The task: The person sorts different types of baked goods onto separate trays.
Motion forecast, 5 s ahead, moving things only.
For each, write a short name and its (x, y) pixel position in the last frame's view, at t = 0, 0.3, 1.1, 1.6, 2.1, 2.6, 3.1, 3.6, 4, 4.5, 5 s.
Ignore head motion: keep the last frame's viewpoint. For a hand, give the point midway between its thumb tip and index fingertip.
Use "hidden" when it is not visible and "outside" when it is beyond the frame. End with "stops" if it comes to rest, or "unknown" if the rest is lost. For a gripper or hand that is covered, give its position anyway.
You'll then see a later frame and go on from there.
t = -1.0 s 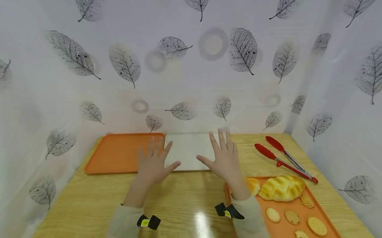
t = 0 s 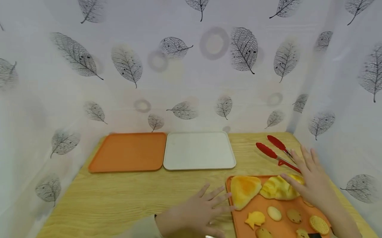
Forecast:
large orange tray: (281, 210) (281, 210) (281, 210) (266, 208) (242, 206) (218, 204) (202, 201) stops
left hand: (231, 221) (229, 228) (230, 229) (217, 226) (194, 223) (172, 218) (159, 209) (157, 201) stops
right hand: (288, 162) (309, 176) (310, 198) (300, 203) (280, 207) (258, 204) (242, 200) (243, 187) (262, 157) (279, 154) (283, 155)

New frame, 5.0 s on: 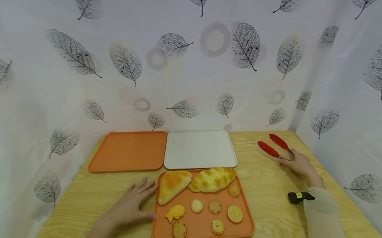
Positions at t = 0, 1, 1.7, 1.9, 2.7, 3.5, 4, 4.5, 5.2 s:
red-tipped metal tongs: (286, 155) (269, 149) (251, 169) (249, 170) (248, 170) (252, 161) (238, 144) (210, 131) (179, 126)
long ridged bread: (213, 180) (213, 180) (213, 180) (213, 180) (213, 180) (215, 168) (202, 154) (179, 141) (153, 135)
right hand: (286, 154) (267, 147) (249, 170) (247, 172) (246, 172) (250, 162) (236, 145) (210, 131) (177, 126)

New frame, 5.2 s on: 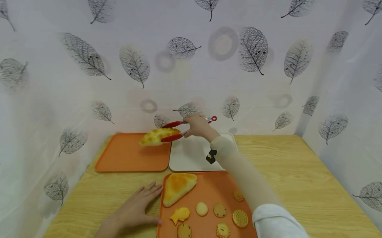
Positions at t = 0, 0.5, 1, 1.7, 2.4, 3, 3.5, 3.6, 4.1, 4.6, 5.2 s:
red-tipped metal tongs: (185, 128) (175, 133) (172, 135) (181, 133) (209, 156) (212, 171) (207, 173) (207, 173) (209, 172) (210, 172) (215, 166)
long ridged bread: (159, 137) (152, 140) (149, 140) stops
triangular golden bread: (178, 186) (178, 186) (178, 186) (178, 186) (178, 186) (178, 186) (178, 186) (178, 186) (179, 186) (179, 186) (182, 179)
right hand: (183, 128) (173, 133) (170, 137) (178, 135) (207, 156) (211, 172) (205, 175) (205, 175) (207, 176) (208, 175) (212, 169)

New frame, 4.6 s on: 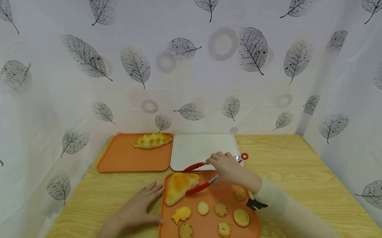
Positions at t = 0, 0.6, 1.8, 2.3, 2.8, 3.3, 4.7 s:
red-tipped metal tongs: (211, 171) (216, 165) (195, 142) (171, 146) (159, 149) (154, 150) (199, 155)
triangular golden bread: (180, 186) (183, 178) (162, 151) (142, 157) (132, 158) (129, 157) (135, 158)
right hand: (209, 175) (212, 168) (192, 145) (168, 148) (155, 152) (150, 153) (195, 158)

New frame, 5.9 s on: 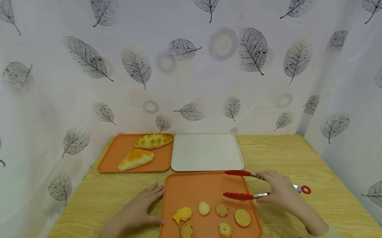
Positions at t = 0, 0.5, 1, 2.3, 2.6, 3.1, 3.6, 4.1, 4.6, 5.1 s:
red-tipped metal tongs: (261, 186) (277, 194) (277, 192) (262, 175) (259, 166) (254, 149) (250, 140) (249, 139) (250, 140) (253, 147)
swirl butter cookie: (241, 192) (241, 192) (241, 194) (230, 178) (228, 168) (227, 150) (226, 140) stops
right hand: (255, 189) (270, 197) (269, 196) (257, 178) (254, 167) (250, 150) (246, 141) (244, 139) (246, 140) (250, 148)

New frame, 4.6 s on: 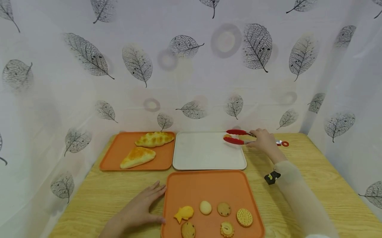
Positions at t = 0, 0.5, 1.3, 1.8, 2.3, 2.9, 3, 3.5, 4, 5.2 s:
red-tipped metal tongs: (252, 139) (256, 146) (251, 179) (240, 199) (236, 197) (237, 183) (238, 182) (249, 157) (255, 151) (249, 160)
plain pale round cookie: (205, 208) (205, 208) (205, 208) (205, 208) (204, 207) (206, 189) (206, 188) (217, 158) (227, 150) (229, 149)
right hand: (248, 139) (253, 148) (246, 180) (236, 200) (231, 200) (233, 186) (234, 184) (244, 160) (250, 152) (243, 162)

